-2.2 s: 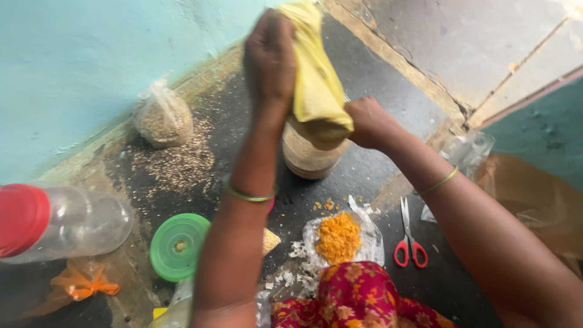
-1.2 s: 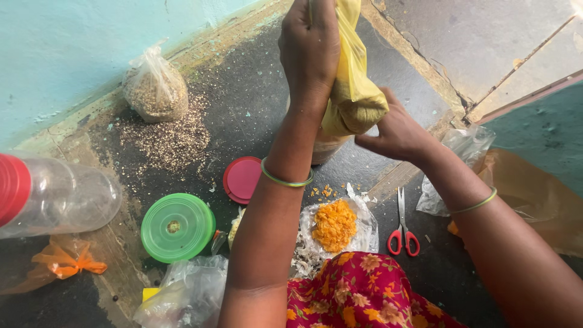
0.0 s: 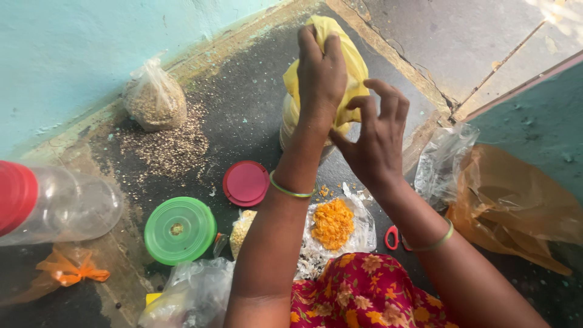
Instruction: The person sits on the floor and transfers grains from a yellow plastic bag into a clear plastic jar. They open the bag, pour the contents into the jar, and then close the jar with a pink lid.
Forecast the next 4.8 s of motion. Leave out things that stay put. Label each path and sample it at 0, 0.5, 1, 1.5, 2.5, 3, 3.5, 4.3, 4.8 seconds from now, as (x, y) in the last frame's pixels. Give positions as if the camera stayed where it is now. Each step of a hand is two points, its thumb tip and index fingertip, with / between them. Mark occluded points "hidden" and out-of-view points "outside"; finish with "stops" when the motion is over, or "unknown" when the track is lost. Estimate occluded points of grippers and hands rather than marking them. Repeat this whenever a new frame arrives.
yellow plastic bag: (351, 68) (354, 74) (372, 66) (361, 73) (318, 71) (370, 86) (379, 98) (367, 93) (356, 100)
left hand: (331, 33)/(320, 26) (345, 36)/(335, 28) (352, 45)/(339, 36) (319, 75)/(308, 60) (349, 114)/(336, 85) (336, 92)/(321, 74) (361, 62)/(350, 62) (352, 66)/(350, 70) (351, 63)/(344, 67)
right hand: (335, 129)/(355, 105) (385, 77)/(385, 75) (426, 38)/(422, 36) (432, 33)/(430, 35) (335, 58)/(336, 60) (400, 45)/(401, 32) (398, 69)/(399, 66) (387, 69)/(385, 68) (365, 97)/(366, 94)

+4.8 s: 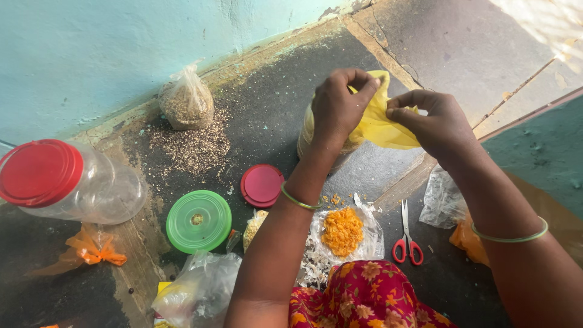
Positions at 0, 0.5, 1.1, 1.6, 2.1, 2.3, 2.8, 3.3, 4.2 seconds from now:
yellow plastic bag: (380, 117) (382, 125) (373, 110) (371, 107) (371, 100) (373, 98) (368, 89) (356, 69) (325, 47)
left hand: (378, 81)/(370, 85) (388, 79)/(377, 82) (369, 75)/(371, 68) (349, 67)/(355, 41) (329, 97)/(315, 60) (328, 127)/(298, 77) (324, 137)/(293, 88) (341, 140)/(304, 71) (322, 96)/(286, 68)
right hand: (390, 114)/(391, 111) (387, 97)/(398, 92) (395, 90)/(395, 91) (396, 81)/(411, 67) (419, 50)/(425, 46) (437, 70)/(451, 36) (415, 60)/(409, 58) (422, 17)/(429, 13) (353, 86)/(352, 80)

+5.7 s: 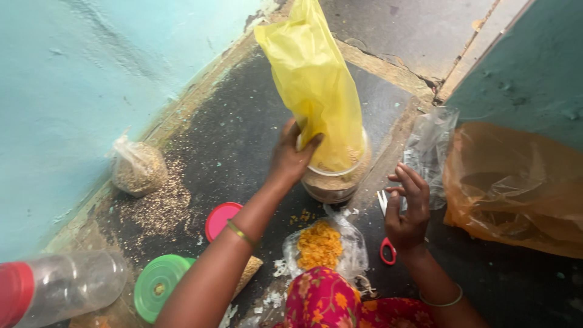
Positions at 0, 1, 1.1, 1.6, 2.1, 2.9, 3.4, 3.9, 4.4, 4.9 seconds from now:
yellow plastic bag: (314, 82) (353, 72) (357, 70) (356, 63) (332, 70) (361, 87) (346, 77) (325, 71) (313, 68) (317, 72)
left hand: (316, 137)/(308, 120) (320, 119)/(297, 93) (320, 127)/(288, 100) (360, 137)/(336, 138) (314, 137)/(321, 113) (341, 94)/(337, 96) (316, 95)/(317, 91) (300, 89)/(301, 93) (283, 83)/(300, 78) (290, 104)/(304, 95)
right hand: (395, 191)/(397, 169) (385, 194)/(389, 174) (386, 195)/(388, 175) (382, 190)/(383, 171) (378, 190)/(377, 171) (381, 192)/(379, 175) (376, 191)/(373, 174) (378, 192)/(375, 175) (377, 192)/(374, 175) (360, 158)/(364, 144)

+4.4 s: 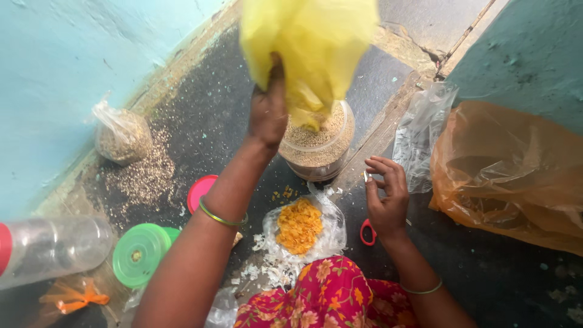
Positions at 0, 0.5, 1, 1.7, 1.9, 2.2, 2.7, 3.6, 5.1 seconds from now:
yellow plastic bag: (310, 46) (314, 49) (326, 55) (276, 72) (290, 73) (294, 76) (289, 76) (289, 83) (301, 76)
left hand: (277, 61)/(295, 55) (284, 84)/(298, 74) (288, 96)/(305, 86) (236, 77)/(262, 64) (251, 73)/(274, 74) (260, 75)/(279, 80) (261, 78)/(276, 72) (302, 107)/(309, 102) (311, 102)/(310, 103)
right hand: (369, 178)/(367, 162) (354, 143)/(359, 129) (349, 117)/(350, 105) (318, 102)/(311, 92) (331, 103)/(324, 92) (330, 99)/(325, 91) (328, 101)/(322, 94) (329, 92)/(328, 84) (325, 108)/(345, 73)

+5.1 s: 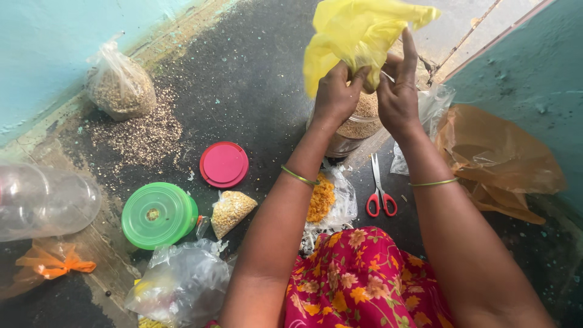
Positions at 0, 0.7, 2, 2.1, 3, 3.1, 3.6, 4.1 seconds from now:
yellow plastic bag: (357, 36) (320, 63) (314, 78) (317, 77) (387, 55) (395, 52) (320, 52) (313, 34)
left hand: (369, 66)/(359, 68) (347, 53)/(354, 64) (344, 57)/(356, 66) (347, 57)/(359, 66) (292, 82)/(254, 70) (308, 86)/(255, 64) (298, 75)/(283, 53) (328, 71)/(302, 33)
right hand: (379, 74)/(409, 36) (378, 84)/(371, 78) (367, 96)/(376, 84) (371, 93)/(374, 90) (408, 83)/(425, 43) (411, 74)/(428, 32) (402, 67)/(357, 60) (325, 105)/(327, 77)

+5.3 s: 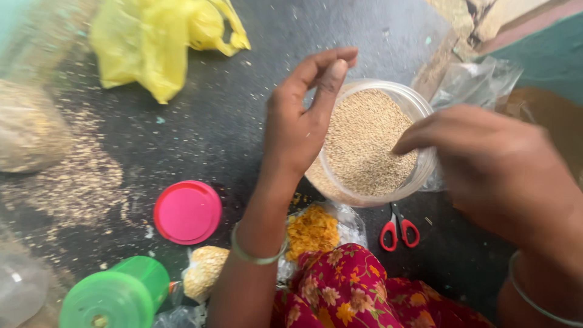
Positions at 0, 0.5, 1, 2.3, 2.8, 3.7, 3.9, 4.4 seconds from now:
clear plastic jar of grains: (369, 144) (394, 152) (396, 144) (399, 142) (403, 146) (349, 109) (372, 115) (339, 131)
left hand: (343, 69)/(351, 54) (365, 78)/(388, 55) (362, 77)/(379, 52) (399, 76)/(392, 63) (398, 98)/(391, 62) (289, 101)/(283, 46) (304, 122)/(308, 61) (282, 116)/(271, 72)
right hand: (451, 148)/(412, 142) (447, 139)/(405, 113) (393, 163)/(363, 121) (441, 158)/(452, 111) (431, 192)/(443, 158) (447, 187)/(454, 174) (450, 186)/(460, 172) (451, 184)/(457, 170)

